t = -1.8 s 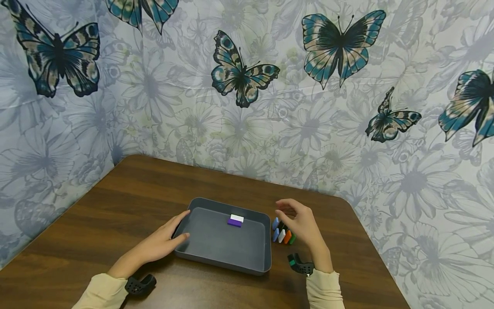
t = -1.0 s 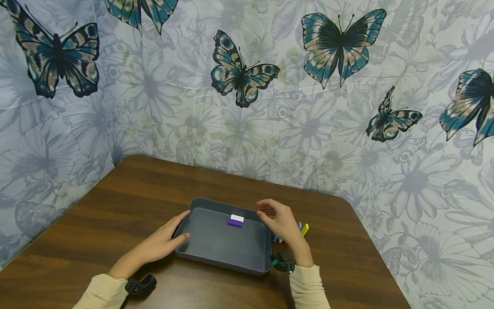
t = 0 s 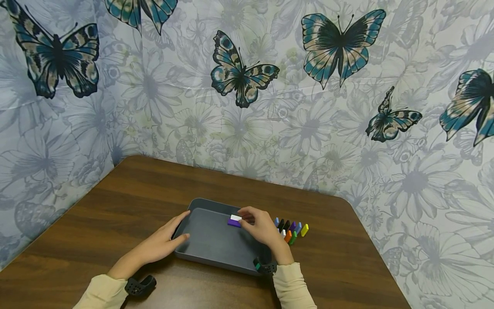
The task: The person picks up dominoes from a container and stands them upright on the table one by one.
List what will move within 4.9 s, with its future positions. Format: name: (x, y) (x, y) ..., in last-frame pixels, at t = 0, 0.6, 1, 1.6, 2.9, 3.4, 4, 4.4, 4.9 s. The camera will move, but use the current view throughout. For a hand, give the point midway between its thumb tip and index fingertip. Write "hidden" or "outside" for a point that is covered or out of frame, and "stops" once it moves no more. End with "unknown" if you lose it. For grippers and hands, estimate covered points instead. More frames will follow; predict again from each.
purple domino: (235, 223) (235, 223) (233, 223) (235, 226) (239, 221) (247, 216) (255, 212) (259, 211) (266, 210)
right hand: (238, 219) (233, 222) (233, 225) (232, 228) (236, 223) (245, 220) (253, 217) (258, 215) (265, 213)

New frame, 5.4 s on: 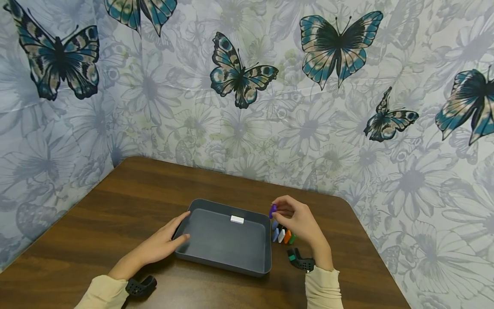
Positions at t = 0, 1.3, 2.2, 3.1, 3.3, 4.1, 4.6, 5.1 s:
purple domino: (273, 210) (292, 217) (300, 225) (300, 233) (299, 234) stops
right hand: (272, 212) (292, 220) (300, 228) (300, 237) (300, 237) (300, 239) (301, 236) (300, 229)

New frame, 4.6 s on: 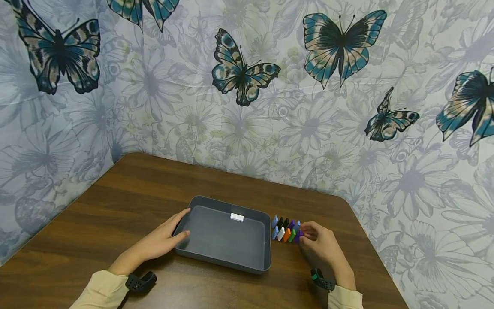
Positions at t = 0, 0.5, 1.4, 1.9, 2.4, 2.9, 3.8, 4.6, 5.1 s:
right hand: (301, 235) (301, 228) (276, 216) (258, 216) (244, 220) (237, 219) stops

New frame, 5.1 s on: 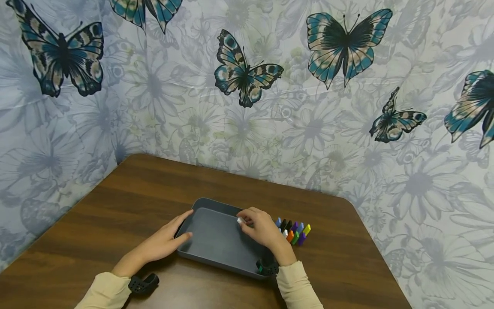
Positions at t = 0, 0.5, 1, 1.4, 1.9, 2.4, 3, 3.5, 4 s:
white domino: (240, 221) (249, 221) (269, 219) (277, 218) (292, 218) (307, 222) (313, 233) (310, 240) hidden
right hand: (238, 222) (246, 222) (267, 220) (276, 219) (291, 219) (308, 224) (314, 235) (312, 241) unknown

